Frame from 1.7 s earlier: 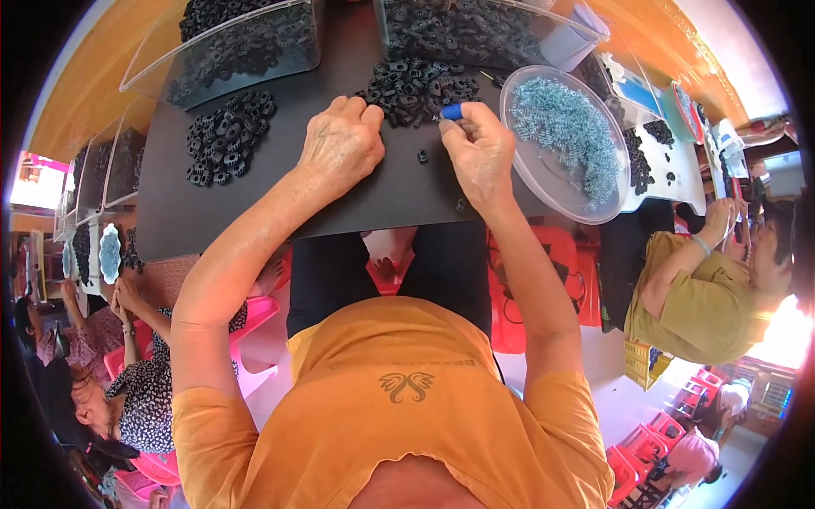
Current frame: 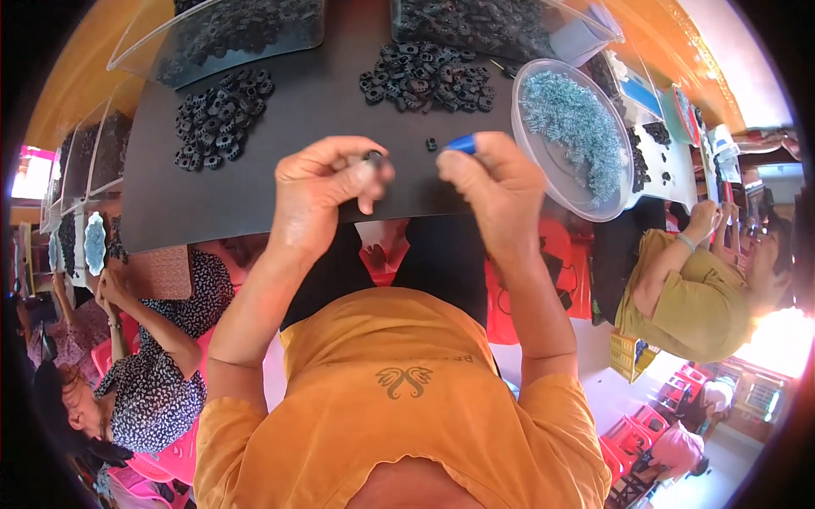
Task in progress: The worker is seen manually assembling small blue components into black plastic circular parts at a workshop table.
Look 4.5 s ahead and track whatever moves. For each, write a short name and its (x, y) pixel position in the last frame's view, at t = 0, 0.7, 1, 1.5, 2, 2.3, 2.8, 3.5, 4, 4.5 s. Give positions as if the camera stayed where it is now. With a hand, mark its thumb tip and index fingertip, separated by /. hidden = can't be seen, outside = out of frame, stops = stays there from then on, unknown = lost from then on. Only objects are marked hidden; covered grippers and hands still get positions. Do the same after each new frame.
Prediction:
black plastic ring part: (373, 159) (377, 167) (380, 167) (387, 170) (384, 167) (375, 164) (381, 176) (379, 185) (366, 166) hidden
left hand: (371, 164)/(380, 149) (376, 174)/(382, 157) (379, 173)/(383, 158) (386, 176)/(388, 163) (387, 173)/(392, 164) (376, 169)/(380, 157) (380, 180)/(387, 166) (380, 186)/(388, 176) (365, 166)/(375, 159) (369, 162)/(369, 151)
right hand: (444, 161)/(453, 159) (462, 218)/(473, 209) (458, 185)/(473, 178) (414, 152)/(411, 148) (401, 160)/(404, 166) (393, 176)/(404, 170) (407, 172)/(410, 161) (399, 183)/(405, 177) (395, 176)/(397, 161) (463, 165)/(458, 147)

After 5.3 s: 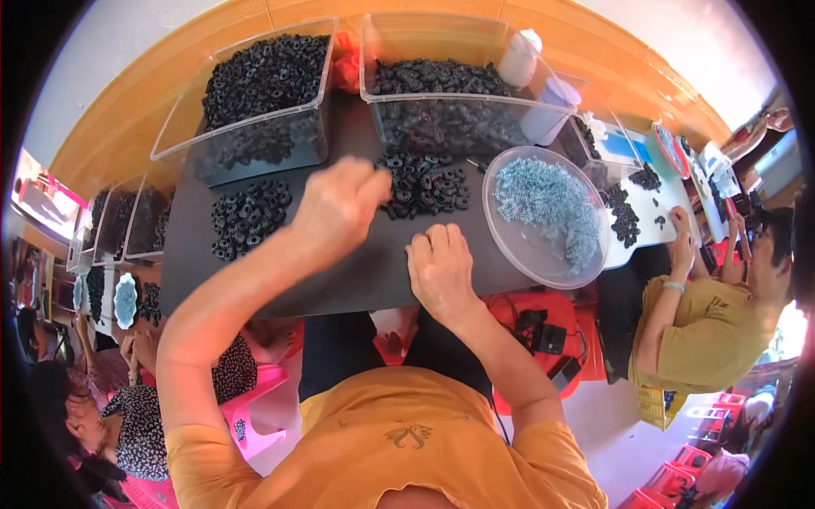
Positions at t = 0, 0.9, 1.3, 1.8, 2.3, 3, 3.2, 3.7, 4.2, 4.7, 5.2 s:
black plastic ring part: hidden hidden (369, 202) (369, 220) (368, 234) (406, 263) (394, 261) (387, 262) (385, 268) (372, 253) (373, 257)
tiny light blue component: hidden hidden hidden hidden hidden (416, 258) (410, 258) (396, 259) hidden hidden hidden
left hand: (376, 199)/(376, 192) (370, 213)/(372, 196) (365, 210)/(361, 199) (362, 225)/(359, 218) (363, 243)/(359, 233) (402, 268)/(407, 253) (401, 269)/(404, 252) (379, 258)/(383, 249) (382, 268)/(385, 257) (367, 255)/(373, 245) (367, 259)/(372, 248)
right hand: (413, 251)/(418, 248) (412, 249)/(418, 244) (444, 243)/(454, 238) (524, 221)/(526, 216) (524, 230)/(524, 224) (430, 262)/(433, 250) (410, 260)/(414, 253) (407, 258)/(406, 245) (396, 267)/(400, 260) (416, 244)/(421, 239) (426, 245)/(426, 236)

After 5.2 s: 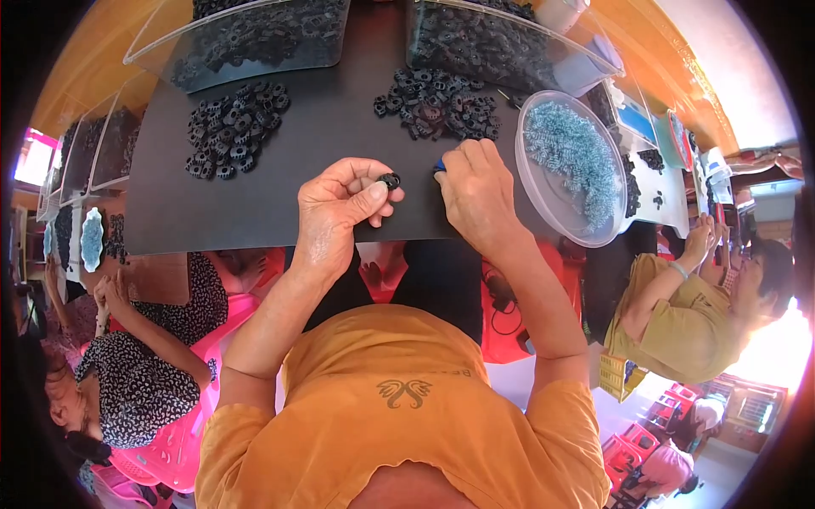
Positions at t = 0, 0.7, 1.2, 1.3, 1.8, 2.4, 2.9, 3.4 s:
black plastic ring part: (390, 182) (395, 185) (394, 191) (391, 192) (384, 163) hidden hidden (387, 154)
small black plastic insert: (426, 176) (408, 182) hidden hidden hidden hidden hidden hidden
left hand: (383, 183)/(389, 171) (392, 186)/(399, 170) (388, 188)/(396, 179) (389, 189)/(395, 181) (378, 163)/(379, 153) (385, 174)/(382, 167) (391, 171)/(393, 165) (383, 163)/(392, 148)
right hand: (445, 176)/(448, 166) (418, 184)/(419, 172) (412, 191)/(420, 188) (411, 191)/(421, 189) (425, 181)/(430, 164) (442, 188)/(445, 177) (438, 191)/(448, 184) (445, 185)/(443, 180)

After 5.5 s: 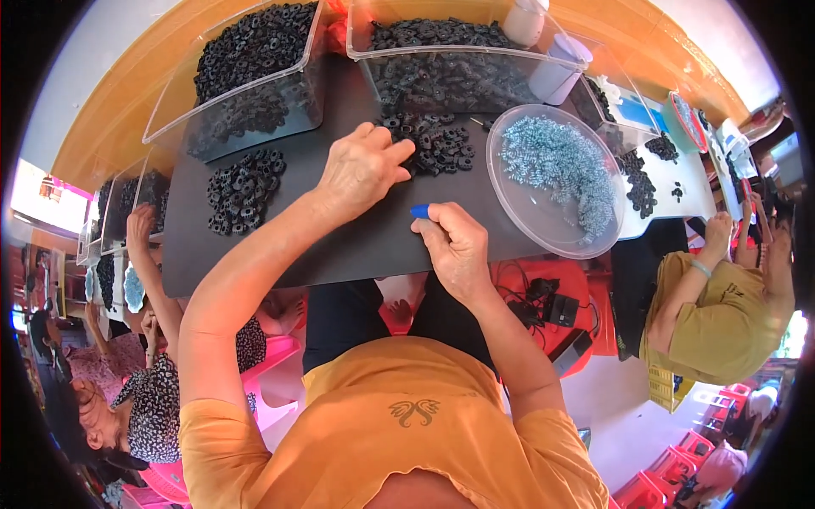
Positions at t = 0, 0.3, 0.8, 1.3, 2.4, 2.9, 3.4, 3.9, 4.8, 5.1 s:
black plastic ring part: hidden hidden (383, 153) (370, 217) (386, 231) (386, 230) (383, 229) (384, 235) (359, 225) (350, 221)
tiny light blue component: hidden hidden hidden hidden hidden hidden (411, 215) (395, 231) hidden hidden
left hand: (401, 173)/(399, 157) (392, 163)/(394, 150) (382, 161)/(380, 148) (369, 223)/(369, 217) (386, 238)/(385, 229) stops
right hand: (424, 222)/(421, 214) (417, 221)/(419, 215) (531, 189)/(529, 180) (535, 195)/(536, 189) (512, 193)/(511, 186) (524, 184)/(529, 178) (425, 217)/(426, 204) (401, 235)/(399, 226) (371, 165)/(371, 160) (364, 175)/(363, 173)

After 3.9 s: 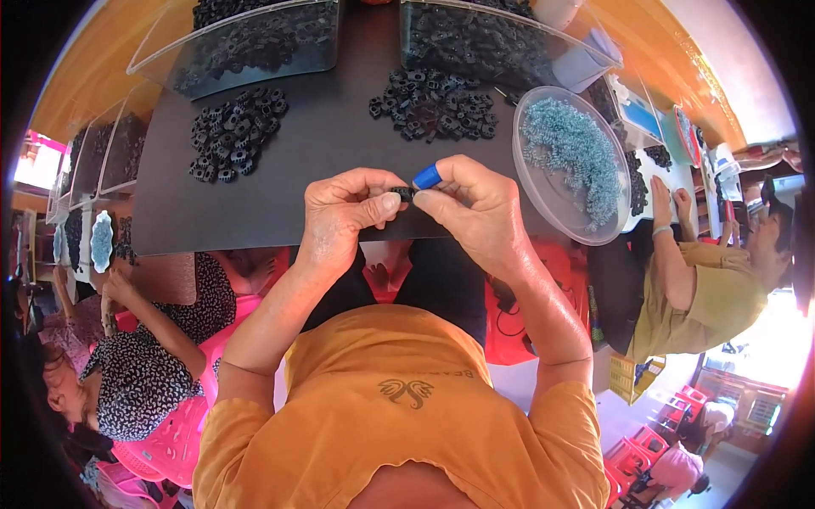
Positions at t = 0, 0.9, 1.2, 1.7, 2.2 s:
black plastic ring part: (402, 195) (373, 181) (363, 176) stops
right hand: (422, 197)/(420, 187) (389, 118)/(390, 113) (377, 128)/(378, 125) (382, 144)/(380, 134) (376, 147)/(375, 138)

